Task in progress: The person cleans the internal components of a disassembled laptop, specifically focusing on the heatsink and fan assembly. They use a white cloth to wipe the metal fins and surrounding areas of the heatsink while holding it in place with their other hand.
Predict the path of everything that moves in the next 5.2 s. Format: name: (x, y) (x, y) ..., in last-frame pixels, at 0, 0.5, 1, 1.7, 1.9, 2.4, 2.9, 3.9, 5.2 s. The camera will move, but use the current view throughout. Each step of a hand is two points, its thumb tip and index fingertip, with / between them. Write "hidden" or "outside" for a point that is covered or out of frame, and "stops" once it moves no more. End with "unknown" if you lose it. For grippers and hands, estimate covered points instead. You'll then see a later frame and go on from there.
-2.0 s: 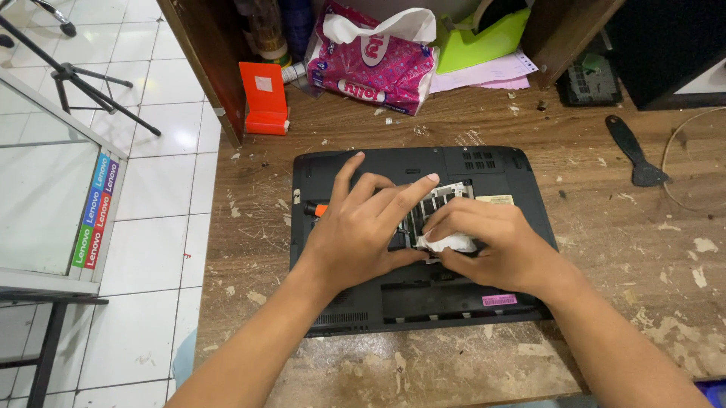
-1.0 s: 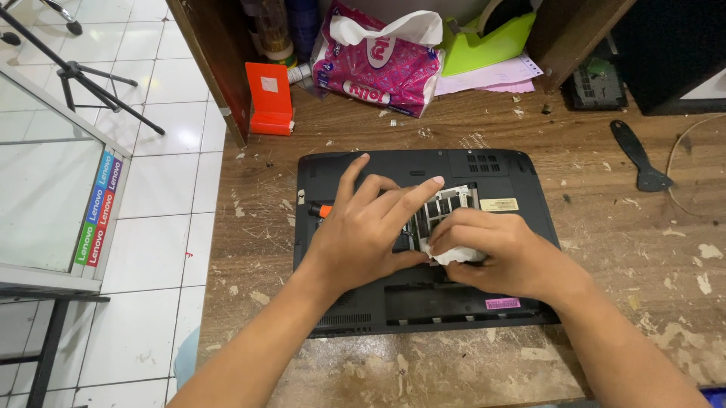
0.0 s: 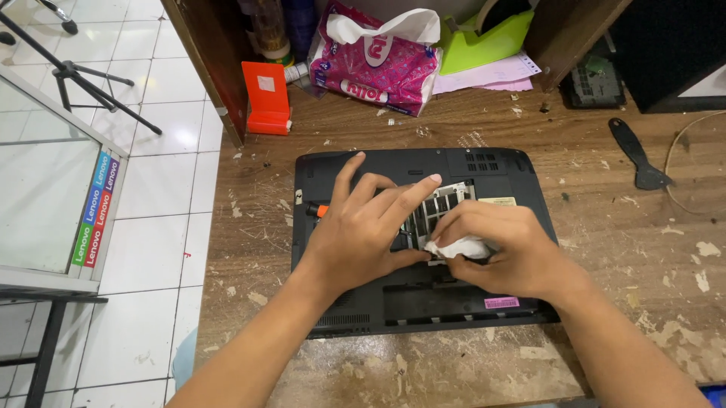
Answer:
crumpled white tissue: (461, 248) (460, 223) (450, 242) (457, 229) (452, 234) (462, 224) (452, 241) (492, 218) (566, 137)
black laptop cover panel with metal grid lining: (440, 212) (442, 223) (437, 210) (431, 224) (433, 222) (433, 234) (434, 213) (436, 216) (531, 118)
left hand: (431, 253)/(433, 182) (436, 258)/(436, 179) (447, 248)/(438, 179) (450, 259)/(441, 181) (449, 257)/(442, 182) (450, 261)/(441, 181) (447, 253)/(438, 178) (441, 257)/(431, 174) (422, 225)/(402, 160)
right hand: (449, 252)/(445, 247) (444, 220)/(453, 219) (432, 231)/(435, 229) (434, 217)/(442, 217) (426, 223)/(435, 225) (429, 215)/(440, 214) (423, 240)/(434, 234) (471, 217)/(470, 214) (553, 121)/(561, 113)

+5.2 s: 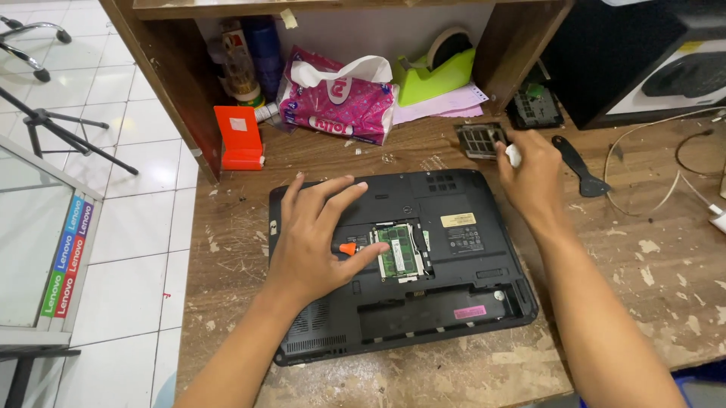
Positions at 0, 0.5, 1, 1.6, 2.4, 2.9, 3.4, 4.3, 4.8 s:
crumpled white tissue: (513, 155) (513, 156) (494, 190) (446, 243) (441, 254) (435, 244) (416, 262) (419, 264) (417, 268)
black laptop cover panel with metal grid lining: (481, 141) (482, 142) (441, 181) (393, 244) (385, 247) (384, 249) (381, 252) (387, 260) (388, 260)
left hand: (387, 245)/(363, 188) (386, 246)/(365, 190) (390, 253)/(360, 182) (407, 302)/(364, 202) (408, 293)/(382, 210) (408, 292)/(381, 212) (408, 294)/(387, 217) (413, 302)/(394, 225) (413, 302)/(395, 224)
right hand: (500, 142)/(506, 135) (498, 145)/(504, 133) (462, 179)/(465, 184) (412, 241)/(418, 247) (407, 261)/(418, 255) (428, 237)/(404, 228) (400, 269)/(405, 257) (408, 265)/(413, 262) (407, 270)/(413, 268)

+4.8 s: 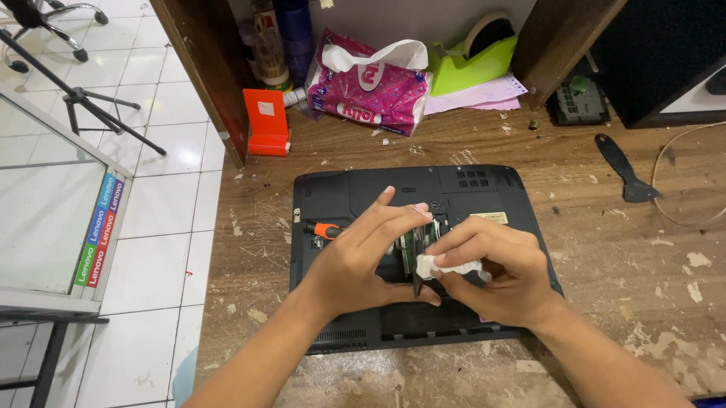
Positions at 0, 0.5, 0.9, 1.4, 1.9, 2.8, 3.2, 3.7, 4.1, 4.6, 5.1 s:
crumpled white tissue: (447, 266) (449, 266) (449, 266) (456, 254) (456, 247) (456, 247) (456, 251) (454, 265) (459, 260) (459, 257) (463, 248)
black laptop cover panel with metal grid lining: (416, 256) (416, 257) (416, 258) (420, 261) (423, 266) (423, 268) (423, 270) (419, 264) (419, 261) (421, 264) (422, 266)
left hand: (439, 301)/(426, 219) (439, 301)/(427, 220) (440, 300)/(426, 220) (441, 305)/(428, 222) (442, 310)/(432, 227) (442, 313)/(430, 225) (440, 316)/(433, 230) (438, 313)/(426, 224) (437, 315)/(425, 220) (437, 322)/(426, 223) (439, 322)/(426, 224)
right hand: (435, 267)/(443, 266) (432, 266)/(443, 266) (435, 265)/(442, 265) (439, 255)/(445, 255) (443, 247)/(450, 252) (441, 251)/(447, 253) (439, 252)/(447, 253) (441, 263)/(451, 266) (444, 258)/(455, 261) (443, 255)/(449, 258) (441, 251)/(451, 251)

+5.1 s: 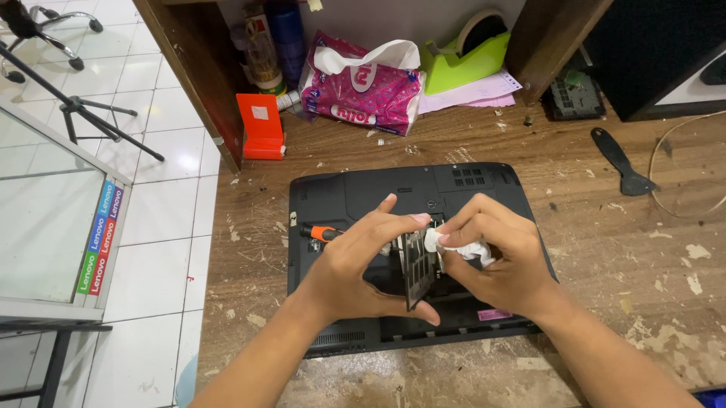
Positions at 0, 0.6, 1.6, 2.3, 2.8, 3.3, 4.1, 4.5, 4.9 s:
crumpled white tissue: (458, 247) (457, 248) (456, 253) (465, 227) (457, 237) (452, 244) (459, 250) (456, 252) (465, 247)
left hand: (436, 322)/(421, 224) (436, 322)/(418, 224) (435, 317)/(413, 221) (436, 325)/(415, 228) (436, 324)/(419, 230) (440, 311)/(425, 227) (440, 309)/(429, 230) (440, 301)/(433, 231) (439, 286)/(438, 230)
right hand: (437, 251)/(446, 251) (437, 250)/(447, 251) (439, 251)/(449, 254) (450, 225)/(458, 228) (443, 233)/(452, 234) (438, 243)/(449, 244) (444, 250)/(455, 248) (438, 247)/(451, 244) (443, 243)/(455, 242)

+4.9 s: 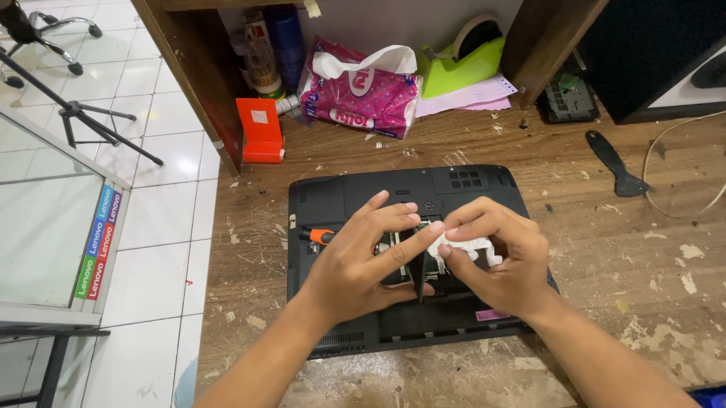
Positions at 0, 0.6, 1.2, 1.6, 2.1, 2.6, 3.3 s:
crumpled white tissue: (463, 247) (467, 239) (465, 234) (460, 256) (460, 260) (458, 262) (453, 278)
left hand: (437, 286)/(436, 231) (437, 286)/(436, 228) (439, 298)/(430, 238) (438, 297)/(424, 232) (441, 303)/(424, 231) (440, 302)/(424, 229) (440, 303)/(423, 224)
right hand: (441, 244)/(453, 242) (445, 239)/(459, 236) (442, 233)/(453, 231) (441, 251)/(449, 254) (443, 254)/(451, 258) (439, 259)/(448, 262) (431, 276)/(442, 277)

